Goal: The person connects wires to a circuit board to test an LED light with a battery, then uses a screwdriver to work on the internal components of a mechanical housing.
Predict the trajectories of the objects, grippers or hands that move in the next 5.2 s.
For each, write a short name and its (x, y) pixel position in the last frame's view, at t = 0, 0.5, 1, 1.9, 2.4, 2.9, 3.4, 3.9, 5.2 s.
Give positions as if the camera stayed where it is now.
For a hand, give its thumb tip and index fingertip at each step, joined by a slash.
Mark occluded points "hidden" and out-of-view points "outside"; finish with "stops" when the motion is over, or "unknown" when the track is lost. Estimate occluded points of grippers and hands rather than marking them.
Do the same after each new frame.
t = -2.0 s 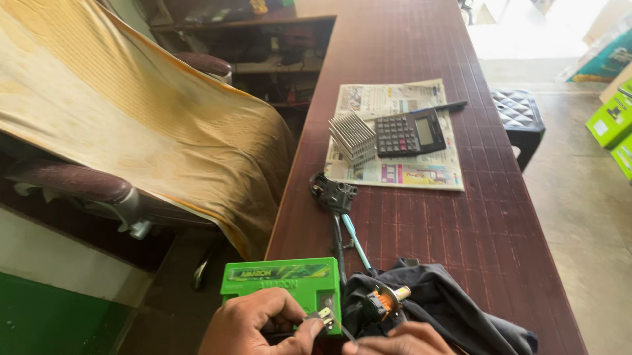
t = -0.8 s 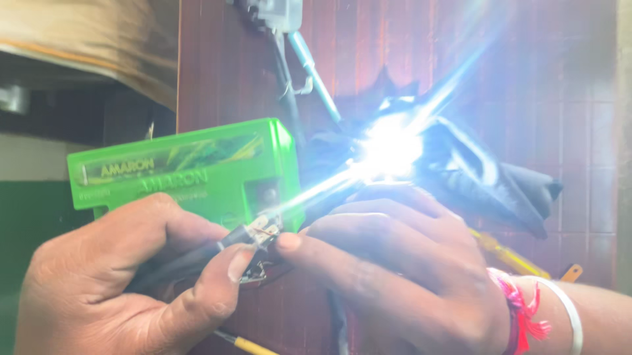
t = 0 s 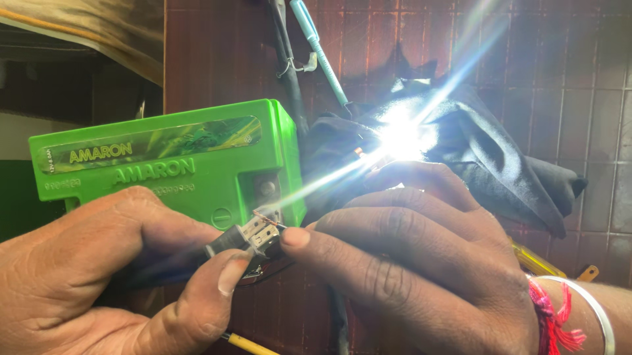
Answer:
LED bulb with wired circuit board and plug: (390, 140) (388, 141) (391, 133) (254, 201) (192, 232) (247, 216) (335, 133) (332, 167) (323, 192)
thin black wire: (276, 225) (281, 229) (280, 231) (268, 230) (327, 221) (374, 215) (349, 232) (387, 238) (371, 116)
left hand: (238, 276)/(216, 252) (240, 275)/(215, 246) (221, 237)/(207, 235) unknown
right hand: (323, 297)/(297, 227) (315, 302)/(293, 238) (307, 271)/(273, 248) (342, 267)/(312, 247) (396, 233)/(361, 171) (386, 164)/(345, 110) (371, 174)/(351, 125) (374, 183)/(385, 131) (379, 197)/(356, 135)

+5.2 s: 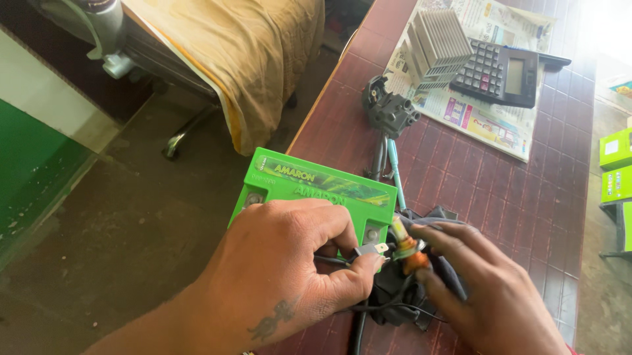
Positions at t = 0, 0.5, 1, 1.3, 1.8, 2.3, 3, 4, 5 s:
LED bulb with wired circuit board and plug: (410, 252) (415, 212) (423, 211) (419, 211) (417, 245) (497, 265) hidden (443, 193) (450, 192)
thin black wire: (434, 221) (436, 188) (442, 195) (436, 195) (410, 212) (441, 200) (503, 176) (419, 212) (423, 217)
left hand: (370, 261)/(341, 251) (369, 261)/(339, 253) (368, 265)/(337, 254) (383, 282)/(363, 256) unknown
right hand: (420, 277)/(419, 228) (413, 238)/(427, 193) (426, 236)/(439, 198) (421, 233)/(430, 195) (393, 253)/(405, 216) (433, 257)/(451, 209) (465, 246)/(482, 198) (460, 239)/(442, 203) (474, 236)/(455, 214)

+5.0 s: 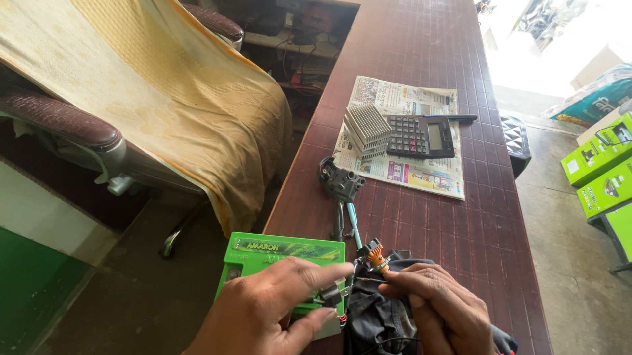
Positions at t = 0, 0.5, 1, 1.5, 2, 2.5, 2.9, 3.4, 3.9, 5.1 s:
LED bulb with wired circuit board and plug: (375, 256) (373, 258) (370, 259) (371, 259) (371, 260) (371, 263) (379, 256) (380, 256) (348, 251) (376, 257)
thin black wire: (370, 279) (368, 289) (367, 292) (367, 292) (366, 287) (362, 293) (345, 297) (342, 294) (324, 292) (333, 285)
left hand: (328, 315)/(340, 275) (326, 313)/(329, 283) (325, 314)/(328, 283) (320, 314)/(328, 282) (317, 314)/(326, 283) (316, 314)/(325, 283) (306, 306)/(326, 275) (293, 291)/(321, 276) (278, 274)/(287, 262) (293, 293)/(316, 273)
right hand: (413, 288)/(395, 271) (404, 292)/(386, 280) (404, 293)/(385, 280) (405, 294)/(387, 281) (404, 292)/(388, 279) (395, 301)/(383, 294) (385, 300)/(371, 295) (388, 299)/(379, 286) (377, 305)/(371, 287) (388, 294)/(377, 282)

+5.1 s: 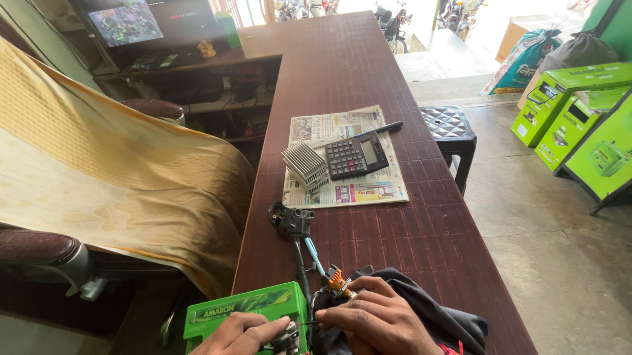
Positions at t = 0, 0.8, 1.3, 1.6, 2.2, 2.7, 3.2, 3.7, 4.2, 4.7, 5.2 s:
LED bulb with wired circuit board and plug: (338, 282) (330, 278) (333, 284) (336, 289) (353, 320) outside outside outside outside outside outside
thin black wire: (309, 323) (298, 324) (334, 351) outside outside stops
left hand: (269, 347)/(285, 319) (271, 320)/(266, 318) unknown
right hand: (339, 318)/(322, 311) (331, 326)/(318, 312) (336, 324)/(324, 308) (364, 298)/(350, 290) (393, 307)/(384, 278) outside outside outside outside outside/(481, 345) outside/(465, 332)

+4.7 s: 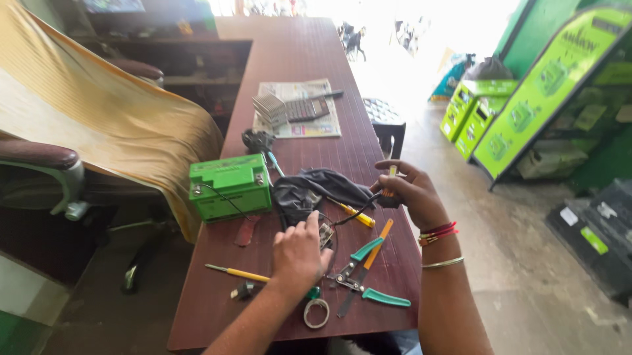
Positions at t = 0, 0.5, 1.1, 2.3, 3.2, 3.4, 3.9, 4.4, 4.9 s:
LED bulb with wired circuit board and plug: (326, 235) (318, 241) (317, 237) (320, 239) (318, 233) (322, 225) (328, 220) stops
black ribbed housing: hidden hidden hidden (326, 245) (314, 226) (314, 221) (324, 213) stops
left hand: (329, 253)/(311, 212) (320, 257)/(318, 233) (319, 247)/(319, 224) (319, 251)/(321, 228) (322, 240)/(318, 216) (318, 240)/(319, 212) (316, 228)/(329, 208) stops
right hand: (383, 179)/(376, 168) (375, 192)/(374, 184) (374, 197)/(375, 198) (341, 224)/(344, 216) (330, 233)/(336, 226) (334, 226)/(339, 217) (344, 223)/(351, 217) (345, 225)/(352, 220) (342, 226)/(347, 221)

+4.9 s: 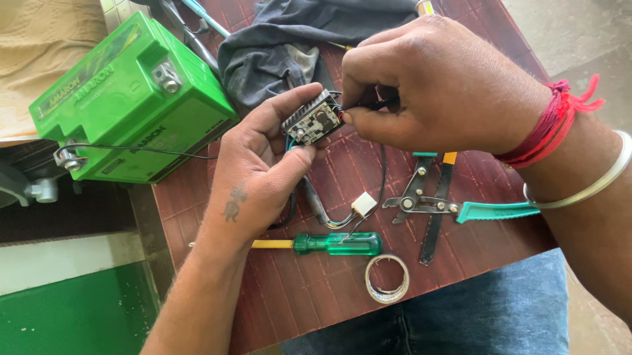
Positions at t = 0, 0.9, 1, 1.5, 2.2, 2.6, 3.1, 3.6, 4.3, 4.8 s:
LED bulb with wired circuit board and plug: (317, 123) (320, 119) (320, 121) (317, 121) (335, 124) (328, 122) (338, 132) (344, 132) (339, 134) (330, 127)
black ribbed housing: (305, 110) (316, 109) (314, 106) (299, 98) (323, 113) (317, 108) (324, 118) (330, 120) (328, 121) (318, 113)
left hand: (312, 146)/(316, 87) (292, 116)/(322, 89) (297, 119)/(317, 89) (271, 102)/(298, 81) (328, 154)/(316, 82) (316, 141)/(316, 86) (316, 174)/(328, 109) (315, 179)/(337, 107) (314, 145)/(334, 113) (310, 132)/(325, 97)
right hand: (355, 122)/(364, 105) (357, 113)/(352, 94) (357, 116)/(352, 98) (355, 114)/(356, 93) (355, 92)/(364, 78) (355, 107)/(356, 84) (358, 115)/(362, 95) (365, 118)/(376, 97) (358, 126)/(345, 98) (362, 104)/(351, 88)

